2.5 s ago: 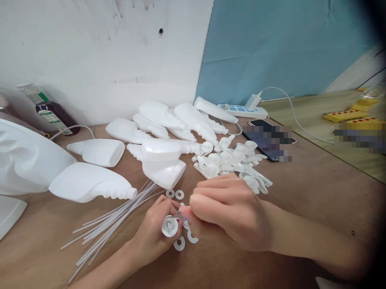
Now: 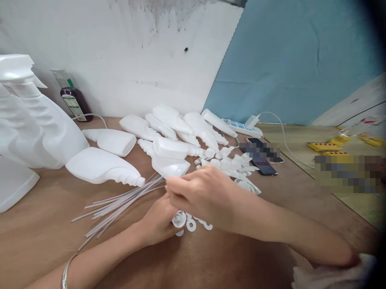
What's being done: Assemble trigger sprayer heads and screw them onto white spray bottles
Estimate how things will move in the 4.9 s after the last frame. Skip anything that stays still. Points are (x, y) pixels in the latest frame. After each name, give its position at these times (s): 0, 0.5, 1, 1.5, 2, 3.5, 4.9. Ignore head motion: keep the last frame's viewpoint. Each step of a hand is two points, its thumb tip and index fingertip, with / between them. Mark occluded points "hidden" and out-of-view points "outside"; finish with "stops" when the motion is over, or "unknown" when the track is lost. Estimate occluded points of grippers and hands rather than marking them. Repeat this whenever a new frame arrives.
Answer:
white trigger sprayer head: hidden (178, 215) (176, 215) (178, 217) (169, 201) (194, 229) (197, 225)
clear-handled screwdriver: hidden (207, 200) (213, 205) (218, 211) (217, 217) (203, 206) (203, 206)
white plastic bottle: (103, 167) (103, 167) (103, 167) (103, 167) (103, 167) (95, 166) (128, 123)
right hand: (179, 188)/(186, 201) (208, 179)/(220, 196) (221, 188)/(224, 205) (223, 191)/(231, 212) (223, 204)/(240, 225) (114, 184)/(107, 164) (117, 140)/(112, 123)

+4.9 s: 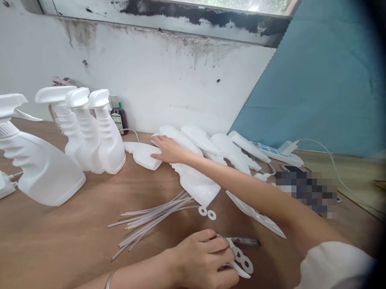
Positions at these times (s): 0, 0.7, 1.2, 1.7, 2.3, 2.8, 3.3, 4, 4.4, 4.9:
white trigger sprayer head: (235, 265) (234, 269) (209, 242) (217, 228) (238, 207) (243, 213) stops
white plastic bottle: (160, 140) (167, 144) stops
white plastic bottle: (145, 155) (154, 171) stops
bunch of white ring washers: (241, 258) (241, 258) (241, 258) (241, 258) (241, 258) (235, 265) (229, 263) (208, 246) (213, 259) (213, 259)
left hand: (232, 274)/(221, 274) (224, 272)/(227, 273) (222, 249)/(224, 228) (216, 243)/(218, 224) (218, 248)/(223, 234) (230, 267)/(234, 243) (223, 274)/(227, 249) (207, 244)/(206, 232) (211, 252)/(211, 246) (210, 252)/(213, 250)
right hand: (153, 155)/(150, 140) (165, 188)/(161, 173) (226, 262)/(220, 243) (244, 243)/(246, 236) (256, 219)/(249, 205) (245, 240)/(237, 237) (237, 243)/(231, 242) (210, 251)/(204, 242) (211, 246)/(208, 247) (212, 251)/(210, 251)

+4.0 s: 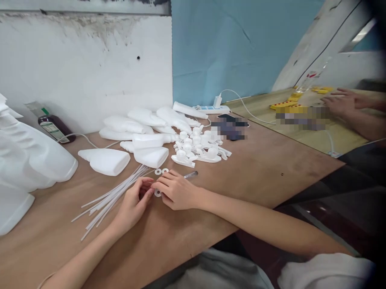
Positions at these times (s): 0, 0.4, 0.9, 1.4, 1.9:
left hand: (154, 189)/(155, 184) (158, 193)/(159, 190) (158, 194)/(160, 191) (157, 195)/(159, 190) (110, 165)/(106, 151)
right hand: (161, 194)/(156, 191) (158, 190)/(158, 191) (160, 192)/(160, 193) (161, 191)/(159, 193) (166, 184)/(161, 188)

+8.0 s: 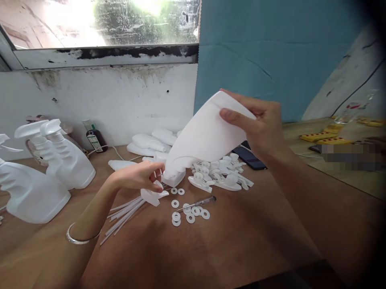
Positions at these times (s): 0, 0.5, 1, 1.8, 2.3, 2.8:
white plastic bottle: (208, 132) (247, 91) (203, 128) (182, 123) (173, 125) hidden
white trigger sprayer head: (152, 193) (146, 183) (123, 164) (119, 165) (118, 166) (116, 167)
thin white dip tube: hidden (164, 147) (137, 129) (137, 130) (133, 129) (133, 131)
left hand: (162, 189)/(160, 182) (157, 174)/(145, 174) (129, 154)/(115, 157) (124, 155)/(109, 157) stops
right hand: (223, 110)/(220, 99) (280, 66)/(273, 61) (217, 126)/(213, 125) (183, 123)/(183, 123) (180, 123)/(178, 124) unknown

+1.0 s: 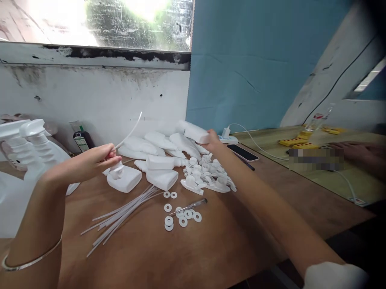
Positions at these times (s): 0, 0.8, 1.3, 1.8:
white plastic bottle: (195, 132) (175, 127) (166, 129) hidden
white trigger sprayer head: (115, 169) (111, 169) (109, 170) (107, 172)
left hand: (121, 158)/(106, 161) (116, 159)/(100, 161) stops
right hand: (208, 131)/(204, 130) (176, 127)/(176, 127) (173, 127)/(171, 128) unknown

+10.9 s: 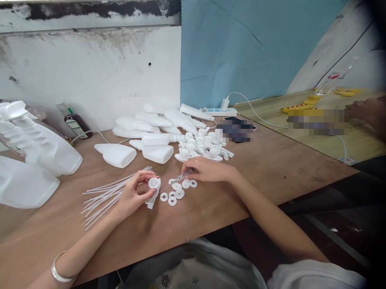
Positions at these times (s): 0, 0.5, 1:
clear-handled screwdriver: (183, 176) (185, 169) (184, 184)
white trigger sprayer head: (153, 189) (166, 189) (165, 185)
left hand: (155, 187)/(154, 176) (169, 197)/(170, 183) (170, 192)/(167, 180)
right hand: (187, 177)/(185, 176) (184, 169)/(184, 166) (176, 189)/(186, 185)

